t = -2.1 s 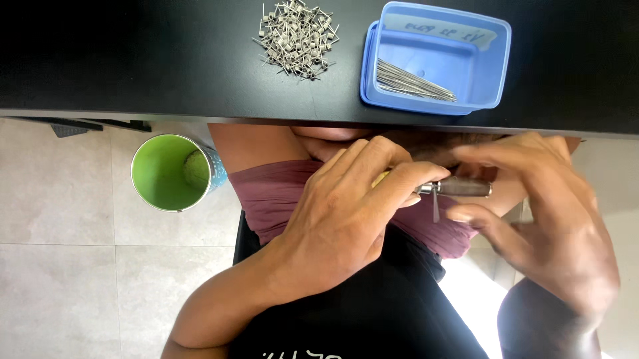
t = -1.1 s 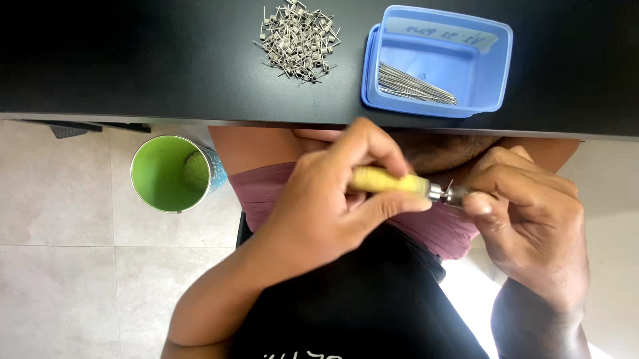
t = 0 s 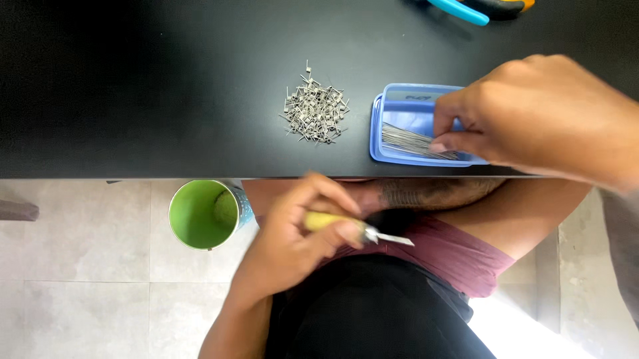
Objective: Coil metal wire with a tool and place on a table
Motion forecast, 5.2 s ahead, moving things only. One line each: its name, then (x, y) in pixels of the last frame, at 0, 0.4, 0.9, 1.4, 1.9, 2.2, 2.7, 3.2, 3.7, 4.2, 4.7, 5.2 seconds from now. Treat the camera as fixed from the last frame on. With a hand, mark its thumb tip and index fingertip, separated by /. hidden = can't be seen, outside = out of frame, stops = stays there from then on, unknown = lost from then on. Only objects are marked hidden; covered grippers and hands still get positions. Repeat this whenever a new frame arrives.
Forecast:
yellow-handled mandrel tool: (349, 228) (391, 260) (391, 284) (396, 292) (379, 249) (382, 250) (394, 252) (409, 244) (412, 241) (398, 238) (397, 237) (402, 238)
brown cylindrical winding tool: (505, 151) (517, 121) (504, 159) (488, 206) (479, 245) (472, 246) (459, 244) (462, 239) (461, 237) (465, 239) stops
thin metal wire: hidden hidden (442, 276) (441, 267) (400, 214) (401, 216) (423, 280) (433, 242) (434, 239) (433, 247) (437, 245) (439, 237)
left hand: (357, 225)/(351, 211) (398, 279)/(409, 256) (410, 293)/(419, 287) (414, 307)/(433, 303) (393, 259)/(409, 246) (397, 262)/(415, 242) (411, 261)/(416, 241) (410, 242)/(423, 231) (408, 237)/(428, 229) (398, 237)/(436, 228) (395, 235)/(438, 234) (419, 250)/(412, 233)
right hand: (446, 147)/(453, 137) (463, 154)/(463, 153) (454, 268)/(457, 270) (463, 270)/(421, 231) (475, 273)/(504, 235) (472, 261)/(505, 242) (472, 263)/(481, 237) (471, 259)/(473, 229) (473, 255)/(469, 228) (479, 251)/(475, 247) (484, 249)/(480, 254) (466, 251)/(467, 244)

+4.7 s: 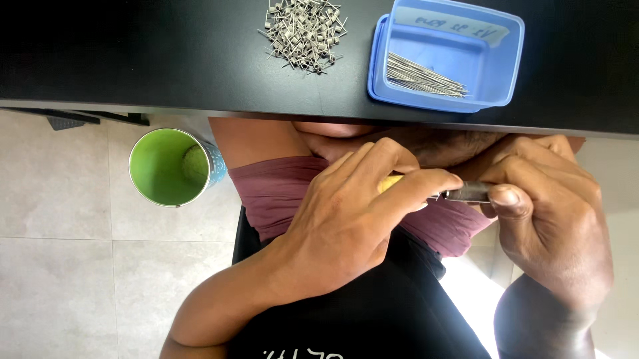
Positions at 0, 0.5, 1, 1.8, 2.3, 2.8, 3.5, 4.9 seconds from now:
yellow-handled mandrel tool: (397, 185) (406, 185) (317, 116) (394, 219) (388, 226) (390, 237) (375, 189) (415, 188)
brown cylindrical winding tool: (472, 192) (474, 189) (540, 119) hidden hidden hidden (525, 181) (475, 191)
thin metal wire: hidden hidden hidden hidden (455, 223) (440, 224) (410, 142) (451, 167)
left hand: (394, 184)/(449, 181) (424, 200)/(420, 179) (335, 82)/(303, 96) (403, 208)/(399, 208) (410, 236)/(417, 229) (408, 250)/(414, 240) (389, 195)/(411, 186) (419, 187)/(427, 183)
right hand: (502, 199)/(483, 209) (476, 202)/(469, 198) (519, 122)/(487, 110) (463, 84)/(481, 80) (469, 211)/(481, 214) (441, 226)/(459, 244) (511, 193)/(496, 193) (480, 205)/(508, 187)

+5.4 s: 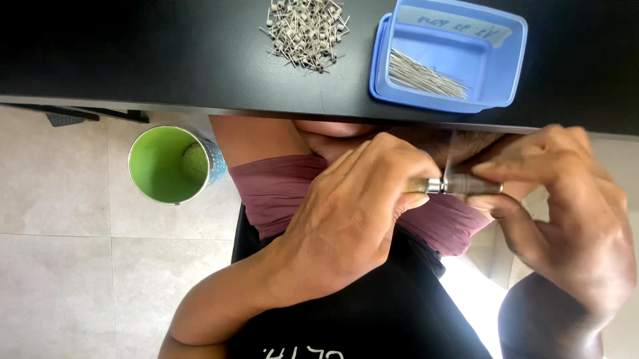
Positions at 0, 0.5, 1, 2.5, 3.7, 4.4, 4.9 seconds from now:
yellow-handled mandrel tool: (414, 185) (415, 182) (415, 183) (243, 52) (400, 247) (397, 232) (383, 197)
brown cylindrical winding tool: (473, 185) (473, 184) (471, 183) hidden hidden (527, 124) (493, 193)
thin metal wire: (448, 163) (448, 169) (447, 178) hidden hidden hidden hidden
thin metal wire: hidden hidden hidden hidden (471, 242) (452, 184) (417, 149)
left hand: (412, 181)/(424, 177) (414, 183)/(430, 167) (412, 179)/(427, 173) (255, 9)/(210, 36) (428, 255)/(436, 247) (426, 246)/(449, 239) (408, 211)/(424, 196)
right hand: (473, 203)/(495, 171) (473, 200)/(489, 174) (473, 199)/(489, 174) (468, 65)/(471, 55) (493, 227)/(480, 222) (486, 179)/(494, 115) (493, 212)/(532, 187)

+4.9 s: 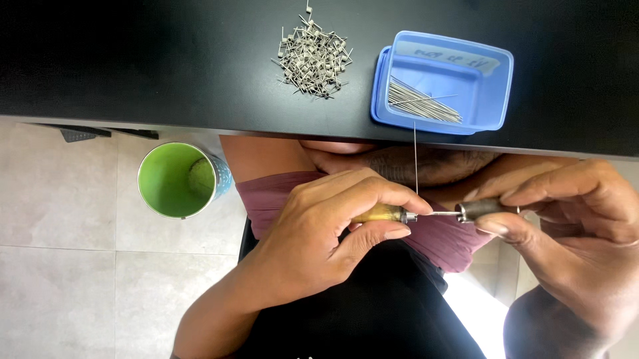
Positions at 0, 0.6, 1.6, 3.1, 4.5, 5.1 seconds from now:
yellow-handled mandrel tool: (385, 212) (405, 211) (401, 198) (413, 194) (399, 222) (395, 241)
brown cylindrical winding tool: (488, 209) (468, 210) (472, 207) (479, 202) hidden hidden
thin metal wire: (415, 170) (431, 252) (437, 218) (453, 196) hidden hidden
left hand: (408, 225)/(423, 212) (424, 220)/(434, 199) (395, 201)/(452, 192) (430, 211)/(416, 184) (406, 227)/(411, 218) (418, 246)/(421, 244)
right hand: (489, 228)/(524, 205) (489, 235)/(494, 215) (502, 214)/(485, 224) (479, 208)/(477, 219) (464, 116)/(484, 117) (458, 223)/(473, 231)

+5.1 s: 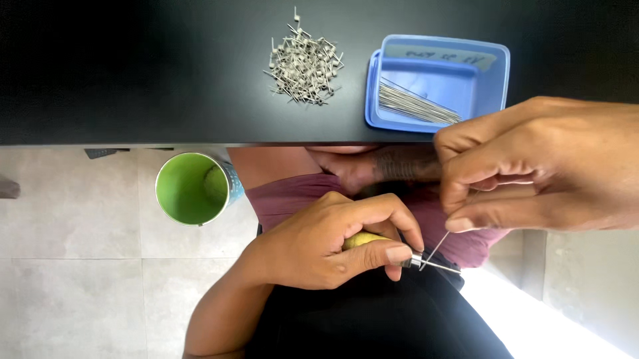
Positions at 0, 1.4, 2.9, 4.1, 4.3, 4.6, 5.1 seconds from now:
yellow-handled mandrel tool: (385, 247) (369, 211) (400, 204) (388, 199) (405, 200) (389, 196) (378, 188)
brown cylindrical winding tool: hidden (506, 206) (459, 200) (460, 196) (463, 196) (463, 194) (459, 192)
thin metal wire: (441, 241) (395, 170) (429, 202) (429, 201) (434, 198) (430, 204) (429, 195)
left hand: (407, 252)/(413, 248) (383, 221)/(401, 214) (403, 207)/(413, 186) (394, 194)/(427, 183) (404, 195)/(421, 186) (401, 193)/(432, 181) (402, 195)/(370, 170)
right hand: (454, 224)/(471, 231) (496, 213)/(488, 216) (469, 219)/(473, 188) (450, 223)/(473, 167) (467, 208)/(468, 192) (443, 221)/(465, 166) (456, 211)/(451, 182)

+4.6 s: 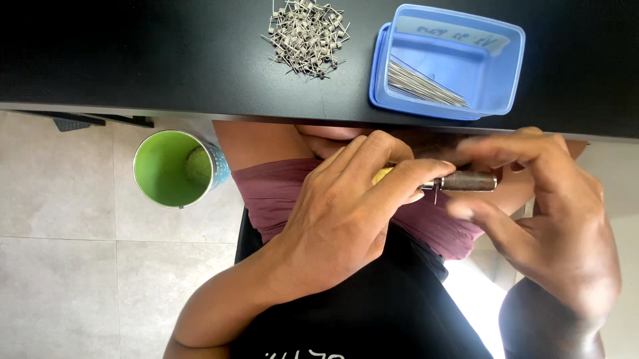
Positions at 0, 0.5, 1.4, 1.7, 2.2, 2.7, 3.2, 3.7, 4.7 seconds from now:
yellow-handled mandrel tool: (395, 179) (388, 169) (309, 167) (374, 203) (390, 242) (396, 260) (398, 229) (377, 200) (404, 198)
brown cylindrical winding tool: (469, 182) (464, 180) hidden hidden hidden (500, 177) (531, 124) (491, 196) (465, 193)
thin metal wire: hidden hidden hidden hidden (462, 247) (448, 262) (444, 172) (409, 152) (438, 220)
left hand: (408, 177)/(444, 165) (415, 177)/(378, 150) (316, 139)/(293, 145) (378, 191)/(379, 191) (411, 244)/(428, 238) (420, 284)/(432, 268) (415, 235)/(438, 226) (399, 215)/(414, 198) (418, 200)/(429, 183)
right hand: (446, 210)/(474, 152) (461, 199)/(456, 169) (448, 90)/(458, 87) (462, 96)/(483, 91) (482, 236)/(481, 236) (467, 253)/(453, 242) (489, 165)/(504, 108) (488, 220)/(518, 181) (482, 206)/(478, 190)

